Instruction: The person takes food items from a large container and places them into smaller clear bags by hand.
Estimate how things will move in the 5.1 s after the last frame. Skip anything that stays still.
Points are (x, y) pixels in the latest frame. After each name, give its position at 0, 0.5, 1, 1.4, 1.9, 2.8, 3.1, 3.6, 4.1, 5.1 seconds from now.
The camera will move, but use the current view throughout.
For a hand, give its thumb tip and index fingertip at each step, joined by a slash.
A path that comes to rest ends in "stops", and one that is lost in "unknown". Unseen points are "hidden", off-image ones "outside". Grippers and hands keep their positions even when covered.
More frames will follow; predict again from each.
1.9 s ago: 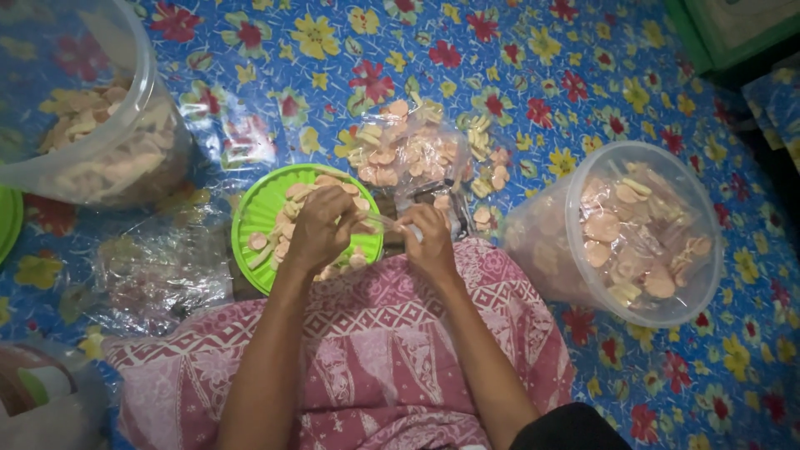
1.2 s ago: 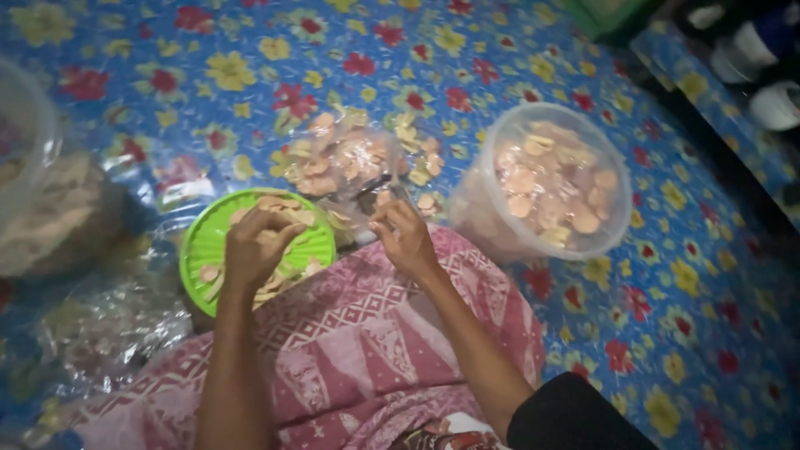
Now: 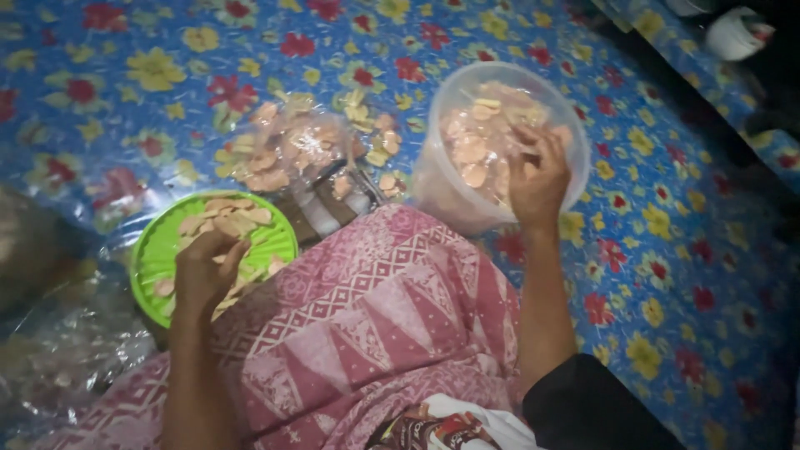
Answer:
small clear bag of crackers: hidden hidden hidden (321, 174) (311, 190) (254, 243) (255, 239) (253, 232) (261, 236) (265, 254)
left hand: (251, 245)/(239, 241) (251, 252)/(243, 249) (254, 258)/(247, 259) (256, 260)/(247, 262) (255, 250)/(249, 249) (248, 238)/(247, 231) (251, 233)/(247, 227) (252, 220)/(247, 220) (258, 226)/(251, 229) (262, 245)/(255, 249)
right hand: (508, 146)/(515, 127) (345, 204)/(343, 188) (331, 195)/(336, 180) (325, 188)/(330, 185) (320, 204)/(320, 196) (256, 239)/(247, 223) (257, 229)/(253, 217) (258, 227)/(256, 225) (271, 232)/(273, 232) (272, 251)/(267, 242)

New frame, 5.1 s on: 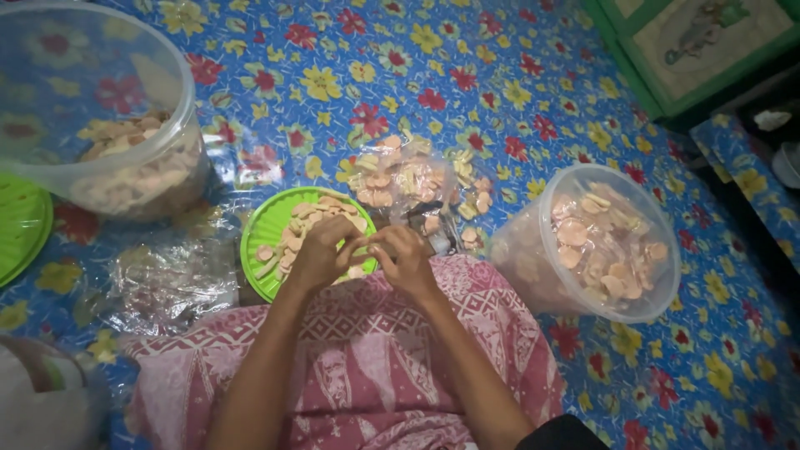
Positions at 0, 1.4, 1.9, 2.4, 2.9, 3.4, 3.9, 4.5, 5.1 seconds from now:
left hand: (365, 242)/(359, 243) (363, 235)/(354, 236) (365, 233)/(357, 235) (360, 222)/(350, 227) (366, 232)/(356, 236) (369, 231)/(361, 238) (366, 224)/(356, 228) (369, 229)/(361, 233) (364, 225)/(355, 229)
right hand: (370, 250)/(369, 241) (368, 245)/(371, 235) (370, 240)/(371, 241) (388, 239)/(389, 241) (375, 248)/(377, 234) (376, 244)/(378, 243) (389, 242)/(391, 243) (371, 241)/(370, 234) (381, 241)/(384, 243)

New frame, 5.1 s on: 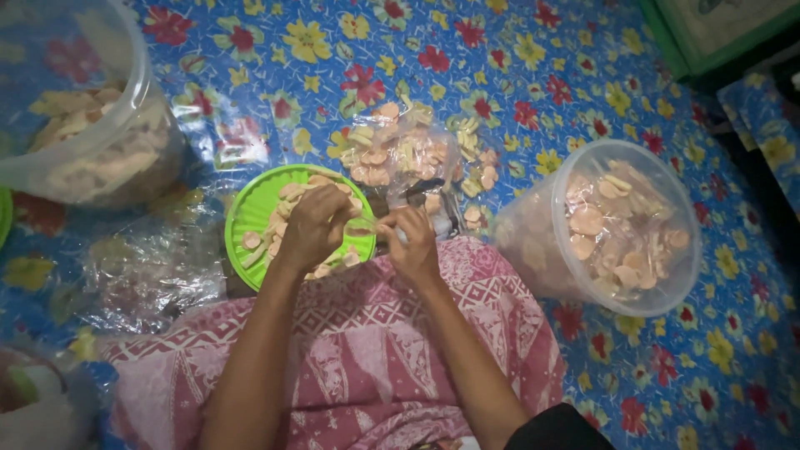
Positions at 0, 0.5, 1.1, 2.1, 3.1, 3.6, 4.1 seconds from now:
small clear bag of crackers: (362, 228) (368, 239) (403, 246) (634, 250) hidden hidden hidden
small clear bag of crackers: hidden hidden hidden hidden (390, 169) (387, 179) (369, 242)
left hand: (358, 211)/(348, 215) (358, 222)/(345, 224) (315, 234)/(316, 227) (320, 251)/(324, 235) (324, 252)/(325, 242) (325, 249)/(325, 242) (356, 248)/(351, 219)
right hand: (377, 227)/(380, 230) (387, 236)/(389, 238) (423, 249)/(426, 248) (605, 254)/(634, 240) (393, 188)/(385, 178) (390, 183)/(388, 178) (380, 232)/(381, 230)

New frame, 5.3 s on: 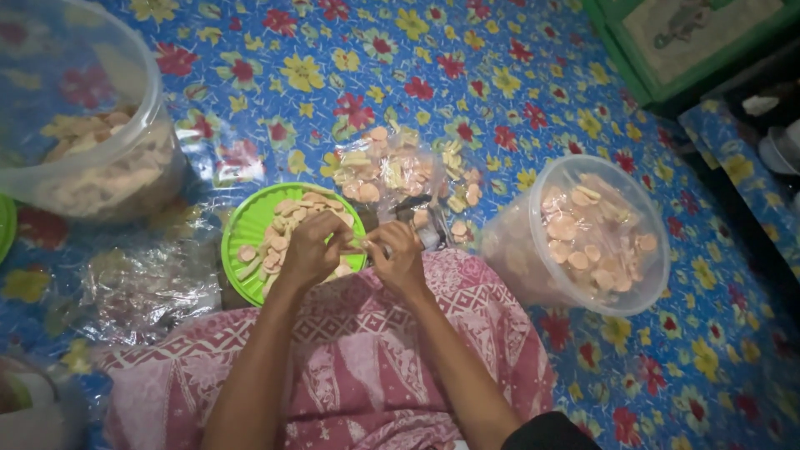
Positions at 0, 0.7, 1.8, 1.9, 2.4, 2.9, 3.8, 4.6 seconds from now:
small clear bag of crackers: (356, 247) (354, 237) (359, 246) (359, 246) (350, 228) (355, 254) (356, 249) (363, 246)
left hand: (352, 235)/(346, 238) (342, 223)/(341, 227) (354, 231)/(348, 237) (352, 232)/(345, 239) (329, 229)/(328, 232) (349, 245)/(349, 250) (348, 233)/(346, 238) (364, 256)/(361, 218)
right hand: (364, 245)/(367, 243) (382, 234)/(386, 228) (372, 240)/(374, 241) (374, 242)/(377, 243) (388, 244)/(388, 244) (362, 250)/(362, 247) (372, 241)/(376, 243) (380, 246)/(381, 247)

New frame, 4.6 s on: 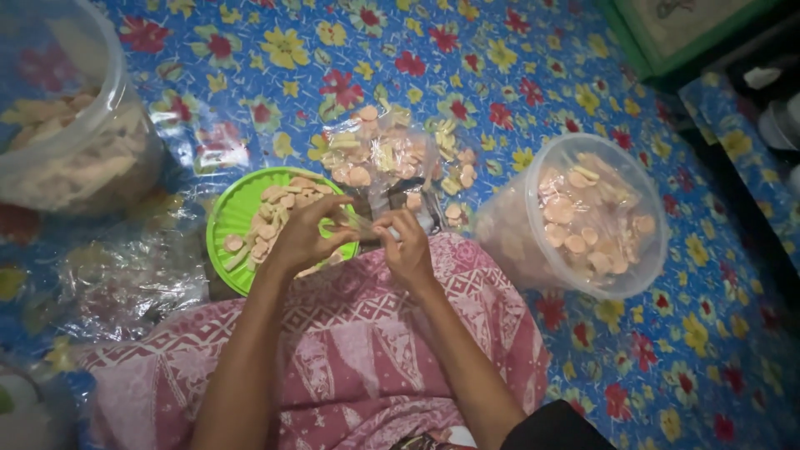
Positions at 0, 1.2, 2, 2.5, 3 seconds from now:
small clear bag of crackers: (356, 229) (590, 189) (582, 197) stops
small clear bag of crackers: (412, 200) (412, 200) (412, 200) (416, 223) (420, 226)
left hand: (357, 239)/(353, 200) (324, 276)/(334, 264) stops
right hand: (373, 228)/(375, 230) (645, 203)/(644, 199) (439, 223)/(443, 204) (423, 225)/(431, 212) (424, 227)/(426, 220)

